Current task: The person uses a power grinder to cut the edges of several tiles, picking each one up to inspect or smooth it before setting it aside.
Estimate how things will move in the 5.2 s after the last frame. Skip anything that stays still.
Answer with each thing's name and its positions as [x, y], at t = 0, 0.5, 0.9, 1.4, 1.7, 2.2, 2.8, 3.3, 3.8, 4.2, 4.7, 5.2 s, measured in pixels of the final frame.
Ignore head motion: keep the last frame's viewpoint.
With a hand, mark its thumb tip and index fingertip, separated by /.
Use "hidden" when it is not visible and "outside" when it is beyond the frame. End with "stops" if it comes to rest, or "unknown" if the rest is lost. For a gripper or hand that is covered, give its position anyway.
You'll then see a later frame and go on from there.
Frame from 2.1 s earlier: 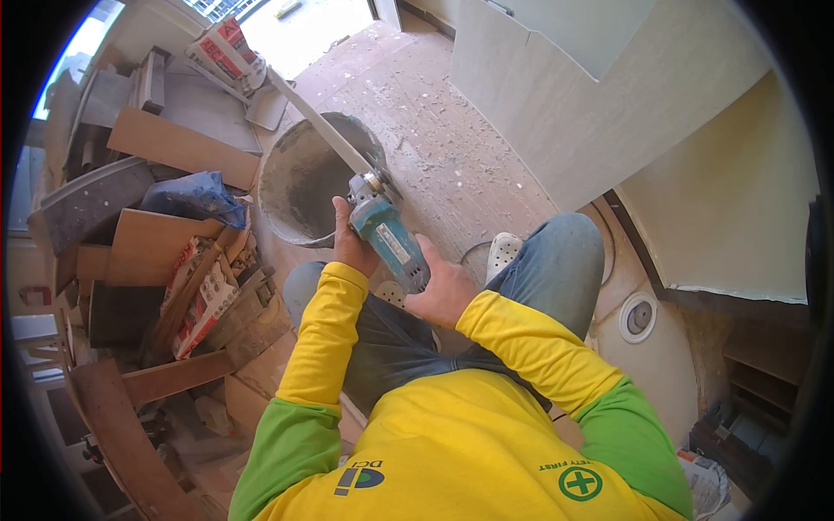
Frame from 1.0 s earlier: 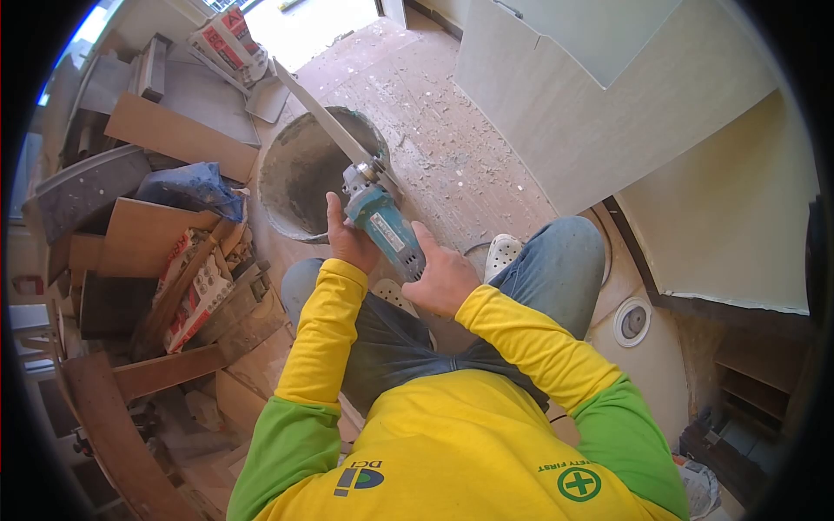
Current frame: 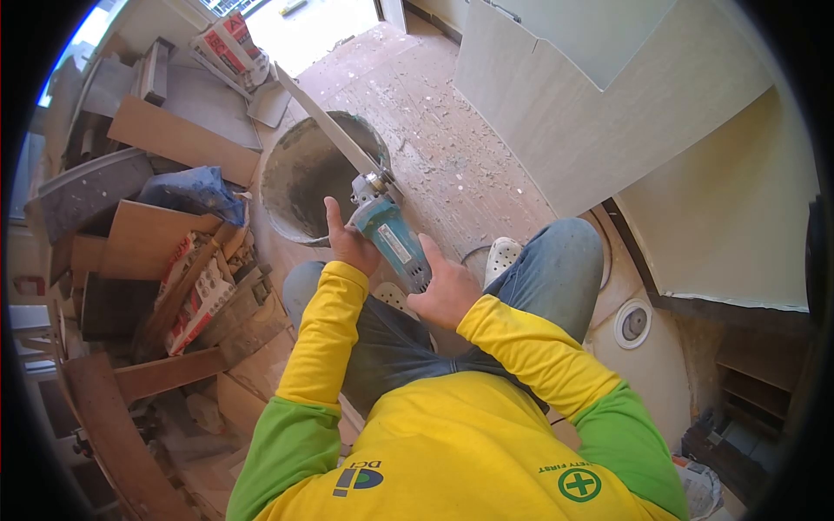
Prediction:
teal angle grinder: [390, 234] [351, 227] [354, 232] [368, 216] [374, 211] [371, 214] [378, 222] [385, 229] [350, 237] [333, 266] [332, 270] [329, 272]
left hand: [322, 195]/[378, 187] [351, 205]/[376, 189] [338, 207]/[376, 188] [326, 199]/[373, 186] [324, 197]/[374, 186] [324, 197]/[373, 184] [327, 198]/[374, 184] [327, 198]/[376, 186] [323, 233]/[344, 216] [276, 292]/[293, 277] [279, 282]/[297, 267] [279, 288]/[293, 273]
right hand: [416, 290]/[428, 229] [397, 291]/[402, 223] [399, 300]/[397, 230] [402, 274]/[411, 210] [402, 268]/[413, 207] [397, 268]/[409, 212] [401, 275]/[414, 217] [410, 286]/[422, 228] [399, 297]/[401, 221] [401, 313]/[388, 237] [403, 304]/[381, 237] [394, 297]/[369, 233]

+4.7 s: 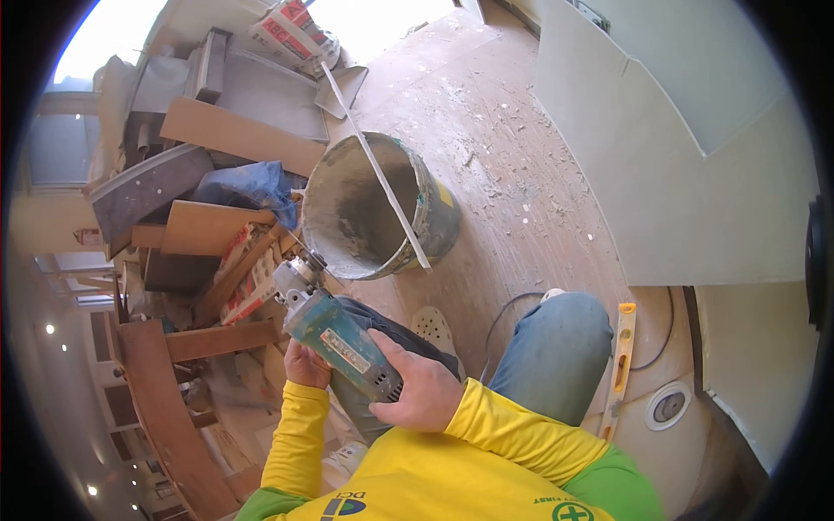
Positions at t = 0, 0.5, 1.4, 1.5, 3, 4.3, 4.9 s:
teal angle grinder: [335, 337] [332, 334] [324, 322] [323, 321] [259, 419] [488, 198] [515, 220]
left hand: [295, 327]/[314, 312] [297, 328]/[314, 313] [295, 331]/[308, 322] [295, 331]/[308, 322] [391, 418]/[330, 385] [243, 253]/[254, 227] [247, 245]/[263, 223]
right hand: [378, 402]/[376, 326] [369, 396]/[366, 319] [363, 386]/[367, 312] [363, 384]/[368, 310] [343, 396]/[339, 345] [510, 231]/[531, 192] [533, 259]/[541, 225]

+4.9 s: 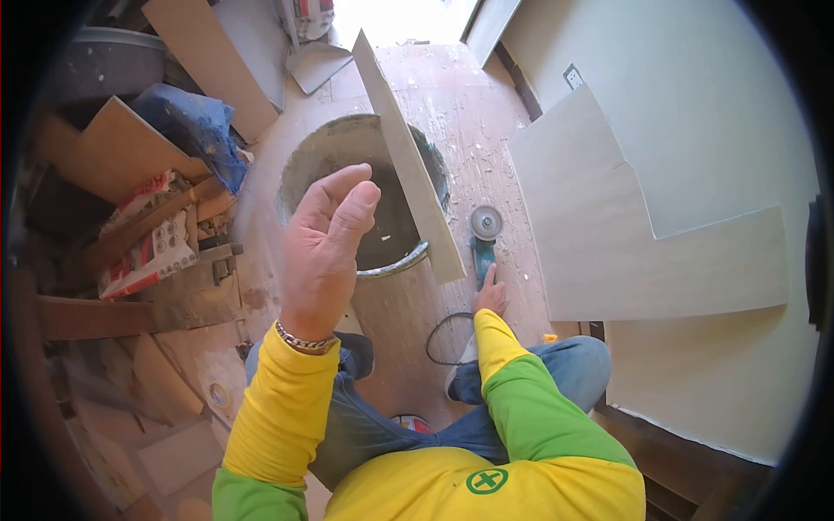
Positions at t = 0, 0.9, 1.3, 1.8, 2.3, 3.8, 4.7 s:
long narrow beige tile strip: [407, 159] [402, 153] [408, 148] [426, 124] [450, 171] [431, 180] [430, 132]
left hand: [360, 184]/[369, 166] [418, 126]/[393, 146] [421, 129]/[407, 145] [456, 117]/[410, 122] [431, 117]/[439, 119] [403, 115]/[424, 130] [388, 90]/[417, 89]
right hand: [480, 287]/[496, 259] [445, 256]/[463, 223] [467, 221]/[488, 194] [462, 222]/[465, 196] [503, 254]/[469, 224] [524, 228]/[456, 187] [455, 289]/[434, 235]

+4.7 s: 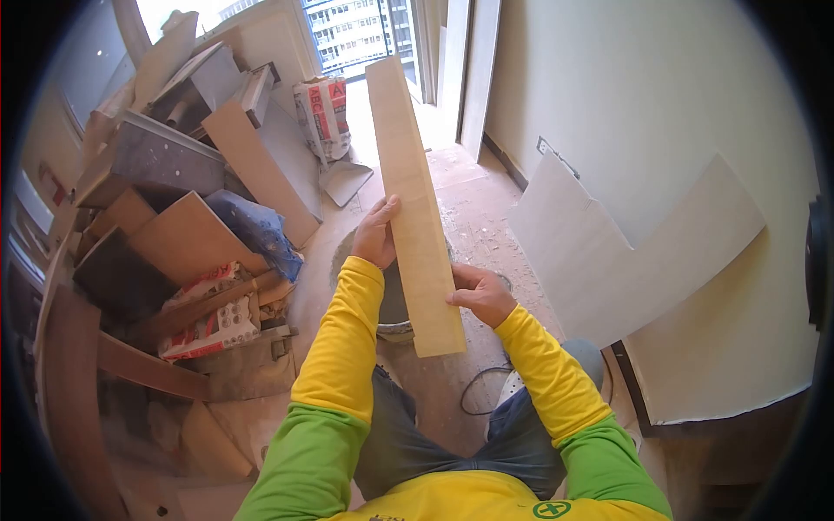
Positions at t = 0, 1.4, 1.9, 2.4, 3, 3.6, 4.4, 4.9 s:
long narrow beige tile strip: [416, 208] [348, 211] [350, 205] [352, 209] [361, 217] [363, 218] [436, 266] [433, 258]
left hand: [391, 190]/[409, 187] [359, 207]/[372, 212] [355, 200]/[371, 211] [329, 199]/[365, 217] [333, 198]/[368, 216] [337, 198]/[370, 217] [413, 237]/[428, 254] [422, 225]/[426, 251]
right hand: [445, 294]/[431, 269] [415, 316]/[423, 280] [417, 311]/[423, 280] [420, 305]/[423, 282] [421, 306]/[423, 283] [421, 307]/[423, 283] [461, 307]/[455, 289] [461, 305]/[456, 291]

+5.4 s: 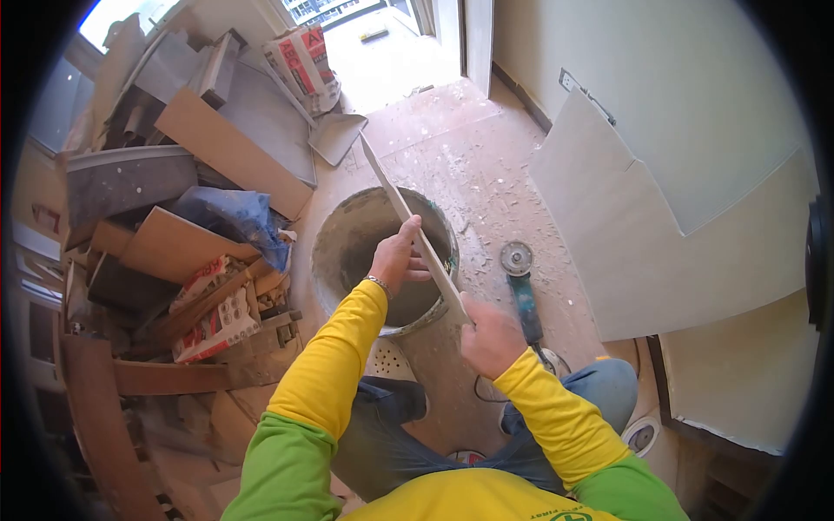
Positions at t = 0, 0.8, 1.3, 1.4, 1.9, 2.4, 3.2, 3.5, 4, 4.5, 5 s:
teal angle grinder: [523, 293] [521, 282] [522, 292] [521, 292] [522, 291] [522, 276] [417, 220] [369, 237] [401, 174] [449, 160] [396, 154]
left hand: [417, 214]/[421, 234] [421, 219]/[423, 236] [412, 225]/[419, 236] [410, 225]/[418, 235] [412, 225]/[419, 235] [418, 221]/[423, 235] [390, 231]/[426, 212] [344, 226]/[370, 227] [397, 215]/[388, 182] [468, 270]/[431, 195] [433, 256]/[388, 197]
right hand: [466, 325]/[462, 296] [516, 297]/[549, 282] [520, 319]/[540, 308] [519, 317]/[540, 306] [520, 313]/[537, 306] [512, 306]/[529, 304] [437, 288]/[423, 262] [385, 317]/[397, 253] [408, 261]/[410, 209] [450, 205]/[444, 192] [395, 197]/[401, 183]

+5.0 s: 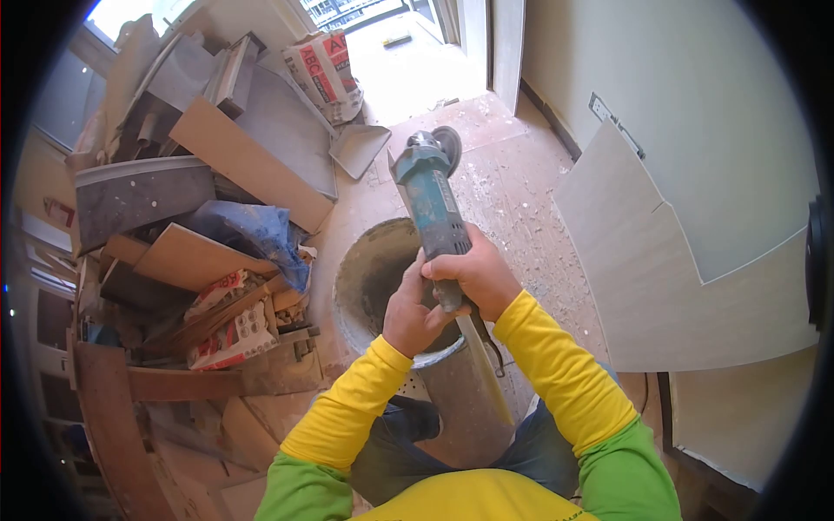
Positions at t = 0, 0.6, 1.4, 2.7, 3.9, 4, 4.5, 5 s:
teal angle grinder: [434, 208] [389, 190] [383, 193] [385, 208] [400, 244] [401, 249] [367, 297] [374, 308]
left hand: [464, 308]/[421, 244] [379, 179]/[393, 182] [378, 181]/[392, 184] [381, 197]/[395, 198] [397, 232]/[407, 231] [395, 238]/[407, 233] [338, 291]/[370, 266] [346, 305]/[375, 282]
right hand: [432, 257]/[436, 235] [393, 247]/[422, 207] [389, 243]/[415, 206] [391, 259]/[417, 219] [406, 303]/[437, 256] [410, 312]/[441, 258] [398, 377]/[420, 305] [400, 387]/[421, 317]

